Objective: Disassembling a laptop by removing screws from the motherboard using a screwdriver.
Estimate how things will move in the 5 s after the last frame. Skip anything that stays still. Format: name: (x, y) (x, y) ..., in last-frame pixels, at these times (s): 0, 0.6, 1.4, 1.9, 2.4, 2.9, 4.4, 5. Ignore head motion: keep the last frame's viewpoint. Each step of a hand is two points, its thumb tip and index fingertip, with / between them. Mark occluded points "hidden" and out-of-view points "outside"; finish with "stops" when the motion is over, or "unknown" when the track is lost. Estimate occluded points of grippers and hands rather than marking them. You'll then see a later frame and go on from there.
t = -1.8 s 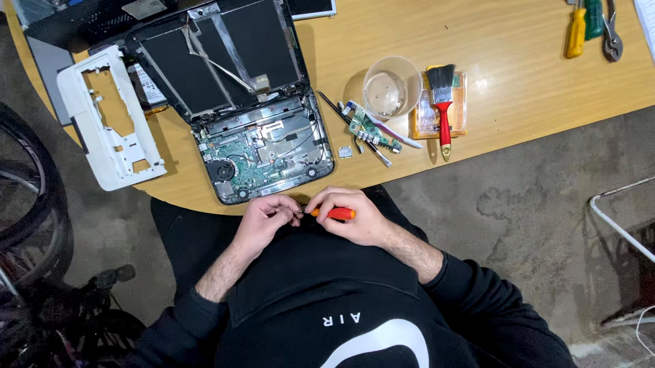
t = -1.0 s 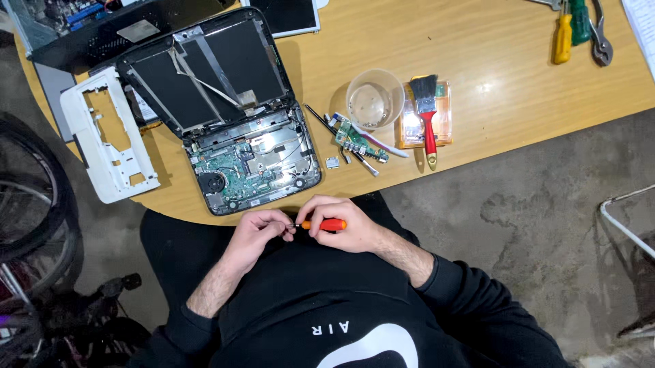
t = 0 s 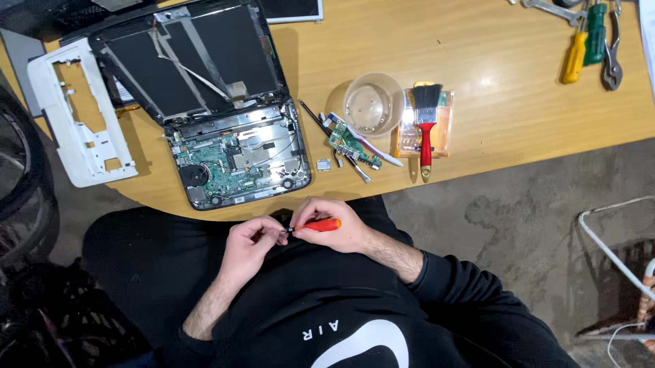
red-orange screwdriver: (315, 226) (311, 224) (243, 214) (218, 206) (271, 191) (297, 194) (236, 144) (239, 144)
left hand: (276, 233)/(284, 234) (278, 224)/(284, 225) (227, 227)/(231, 225) (208, 219)/(212, 217) (202, 206)/(200, 222) (216, 189)/(218, 179) (208, 145)/(204, 141) (213, 157)/(205, 145)
right hand: (293, 235)/(296, 228) (292, 234)/(298, 232) (228, 221)/(231, 213) (202, 216)/(208, 207) (247, 194)/(256, 188) (294, 177)/(295, 198) (228, 142)/(224, 139) (232, 143)/(231, 137)

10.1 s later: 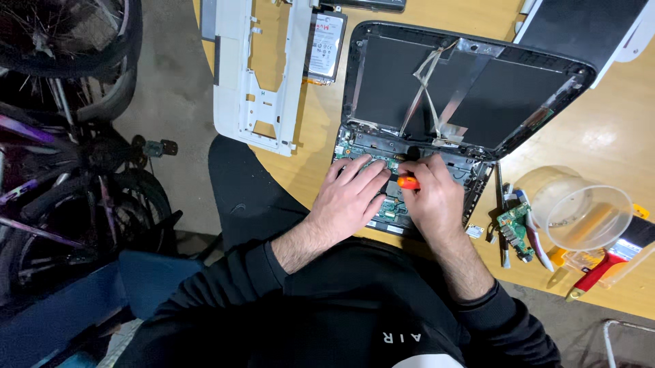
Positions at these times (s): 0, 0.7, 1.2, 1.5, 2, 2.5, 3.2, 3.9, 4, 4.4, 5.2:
red-orange screwdriver: (407, 182) (412, 182) (413, 180) (407, 182) (407, 180) (413, 183) (412, 182) (410, 183) (440, 186) (457, 178) (443, 177)
left hand: (383, 195)/(388, 173) (384, 192)/(388, 172) (383, 194)/(388, 172) (384, 194)/(389, 173) (383, 194)/(388, 173) (382, 194)/(388, 173) (382, 194)/(388, 173) (383, 194)/(388, 173) (385, 198)/(392, 175) (396, 205)/(401, 173) (397, 203)/(397, 173)
right hand: (399, 175)/(402, 168) (400, 173)/(401, 169) (400, 170)/(401, 168) (397, 173)/(401, 169) (397, 174)/(401, 170) (398, 172)/(401, 169) (400, 172)/(401, 168) (396, 176)/(398, 170) (421, 173)/(417, 171) (437, 167)/(478, 151) (419, 169)/(446, 171)

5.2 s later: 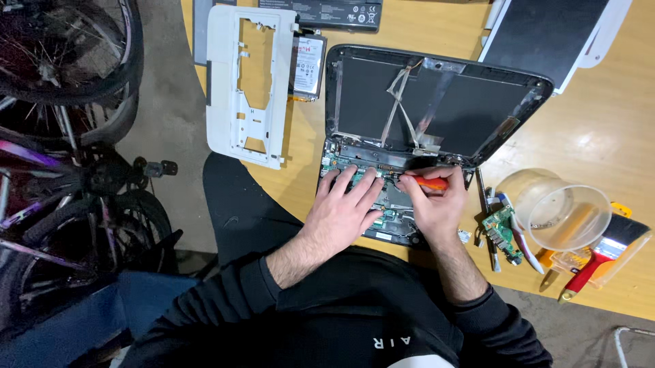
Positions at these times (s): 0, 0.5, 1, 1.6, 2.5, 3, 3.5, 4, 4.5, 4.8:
red-orange screwdriver: (426, 183) (425, 184) (419, 184) (417, 185) (450, 242) (440, 251) (437, 255) (438, 258) (446, 263) (452, 266)
left hand: (382, 210)/(380, 180) (381, 211)/(381, 180) (382, 211)/(380, 179) (384, 212)/(381, 179) (386, 221)/(386, 189) (375, 222)/(370, 193) (262, 247)/(249, 223) (289, 276)/(305, 277) (329, 223)/(321, 226) (324, 207)/(321, 205)
right hand: (402, 176)/(428, 177) (403, 178)/(429, 178) (406, 181)/(425, 180) (401, 180)/(419, 182) (432, 236)/(458, 229) (427, 243)/(434, 230) (425, 251)/(431, 237) (427, 248)/(435, 237) (446, 252)/(445, 246) (450, 251)/(444, 259)

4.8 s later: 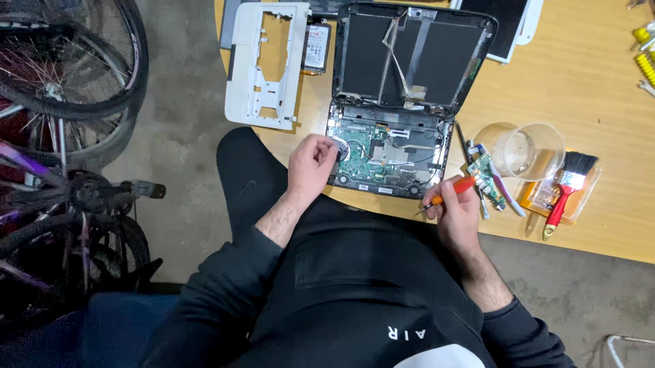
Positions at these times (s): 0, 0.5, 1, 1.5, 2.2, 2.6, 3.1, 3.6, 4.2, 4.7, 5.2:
red-orange screwdriver: (448, 193) (434, 175) (377, 106) (362, 112) (355, 122) (360, 116) (348, 120) (362, 113) stops
left hand: (334, 148)/(331, 146) (336, 115)/(335, 112) (338, 115)/(324, 94) (337, 111)/(328, 93) (337, 111)/(330, 93) (338, 112)/(330, 93) (338, 111)/(329, 93) (340, 108)/(332, 92) (339, 107)/(333, 77) (337, 104)/(333, 79) (338, 105)/(333, 84)
right hand: (444, 180)/(440, 189) (423, 169)/(424, 175) (361, 112)/(371, 99) (351, 110)/(361, 105) (346, 118)/(352, 116) (349, 114)/(358, 110) (339, 112)/(346, 116) (350, 109)/(361, 107) (348, 114)/(356, 110) stops

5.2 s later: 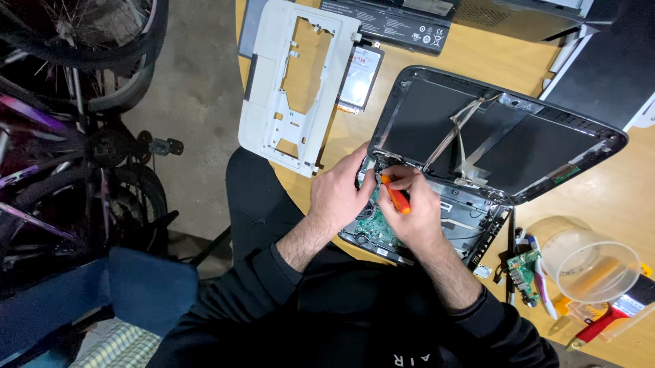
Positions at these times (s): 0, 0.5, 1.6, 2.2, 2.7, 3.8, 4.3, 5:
red-orange screwdriver: (395, 194) (402, 190) (405, 188) (407, 190) (405, 191) (443, 299) (422, 322) (450, 319)
left hand: (371, 171)/(370, 143) (372, 170)/(371, 145) (371, 170)/(369, 144) (371, 172)/(371, 142) (372, 170)/(372, 143) (359, 248)/(360, 245) (385, 303)/(387, 299) (393, 240)/(409, 234)
right hand: (382, 185)/(392, 189) (388, 181)/(401, 186) (389, 179)/(403, 185) (391, 179)/(406, 187) (389, 179)/(403, 187) (421, 288)/(445, 289) (399, 318)/(417, 321) (431, 308)/(443, 311)

